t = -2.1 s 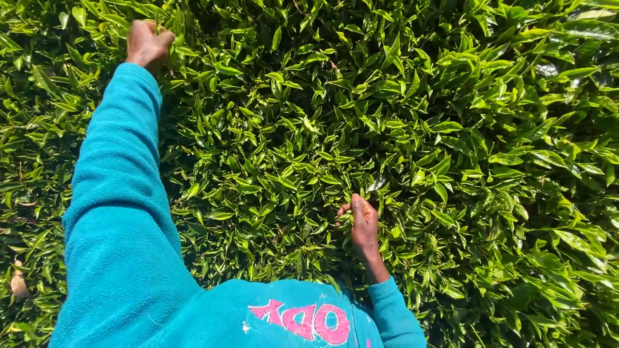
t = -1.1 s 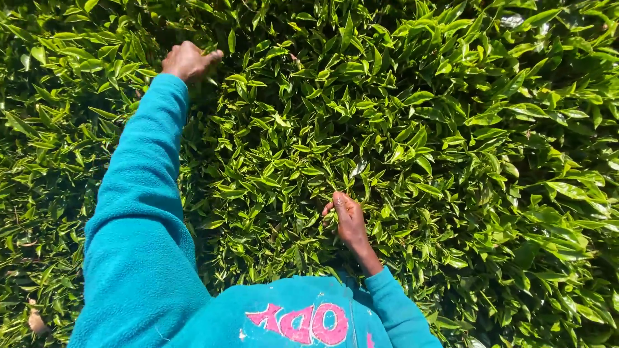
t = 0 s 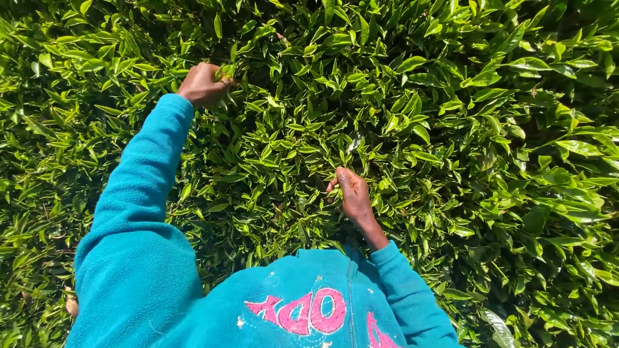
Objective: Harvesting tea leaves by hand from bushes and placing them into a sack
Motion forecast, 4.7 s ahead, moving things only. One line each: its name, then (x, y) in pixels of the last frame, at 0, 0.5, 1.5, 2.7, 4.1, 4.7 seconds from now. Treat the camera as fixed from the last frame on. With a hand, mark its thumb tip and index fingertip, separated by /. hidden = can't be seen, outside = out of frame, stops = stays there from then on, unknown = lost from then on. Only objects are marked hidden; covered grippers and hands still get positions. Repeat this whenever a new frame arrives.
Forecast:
bunch of plucked tea leaves: (223, 74) (213, 126) (287, 153) (378, 106) (290, 154) (292, 121)
bunch of plucked tea leaves: (337, 191) (347, 195) (370, 147) (406, 157) (441, 217) (379, 212)
left hand: (228, 81)/(224, 86) (227, 129)/(210, 143) (298, 138)/(300, 148) (387, 95)/(382, 97) (293, 141)/(302, 143) (304, 106)/(304, 115)
right hand: (338, 170)/(328, 187) (349, 174)/(339, 193) (368, 145)/(363, 155) (407, 151)/(401, 153) (446, 204)/(445, 205) (364, 203)/(363, 202)

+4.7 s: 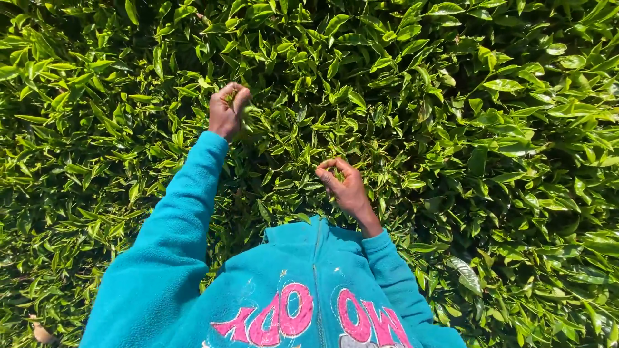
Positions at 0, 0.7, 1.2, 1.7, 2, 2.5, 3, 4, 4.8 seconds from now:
bunch of plucked tea leaves: (238, 104) (255, 48) (221, 40) (238, 47) (271, 41) (234, 134) (225, 155) (224, 110) (168, 128)
bunch of plucked tea leaves: (336, 178) (353, 184) (344, 184) (325, 186) (324, 186) (328, 180) (288, 148) (294, 182) (315, 181)
left hand: (247, 87)/(250, 96) (264, 47)/(253, 52) (231, 34)/(225, 41) (244, 38)/(242, 45) (281, 40)/(274, 34) (230, 104)/(239, 116) (233, 144)/(237, 149) (214, 99)/(224, 100) (175, 101)/(177, 111)
right hand: (319, 171)/(319, 172) (338, 179)/(338, 177) (328, 182)/(327, 180) (310, 184)/(311, 185) (310, 185)/(310, 186) (316, 174)/(316, 172) (284, 149)/(289, 158) (287, 157)/(291, 182) (309, 160)/(310, 182)

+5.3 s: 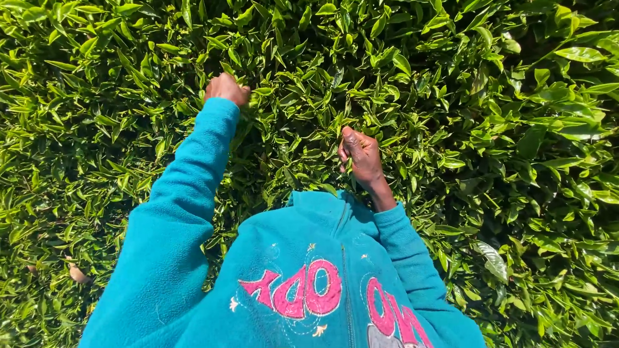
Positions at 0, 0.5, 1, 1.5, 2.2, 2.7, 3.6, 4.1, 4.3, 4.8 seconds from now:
bunch of plucked tea leaves: (242, 97) (240, 79) (204, 104) (239, 120) (227, 115) (192, 135) (230, 140) (282, 194) (327, 179) (343, 136)
bunch of plucked tea leaves: (347, 159) (351, 156) (355, 160) (345, 160) (343, 160) (365, 162) (392, 164) (408, 109) (411, 141) (483, 219)
left hand: (249, 89)/(236, 93) (256, 64)/(246, 83) (221, 73)/(224, 84) (246, 133)/(251, 126) (235, 110)/(225, 110) (186, 101)/(191, 113) (228, 130)/(232, 110) (300, 180)/(300, 185) (343, 170)/(347, 165) (356, 149)/(339, 145)
right hand: (345, 129)/(345, 158) (350, 127)/(348, 154) (353, 131)/(351, 154) (342, 128)/(341, 156) (342, 131)/(341, 156) (372, 131)/(362, 154) (407, 140)/(392, 142) (411, 94)/(404, 99) (425, 116)/(414, 125) (487, 204)/(475, 199)

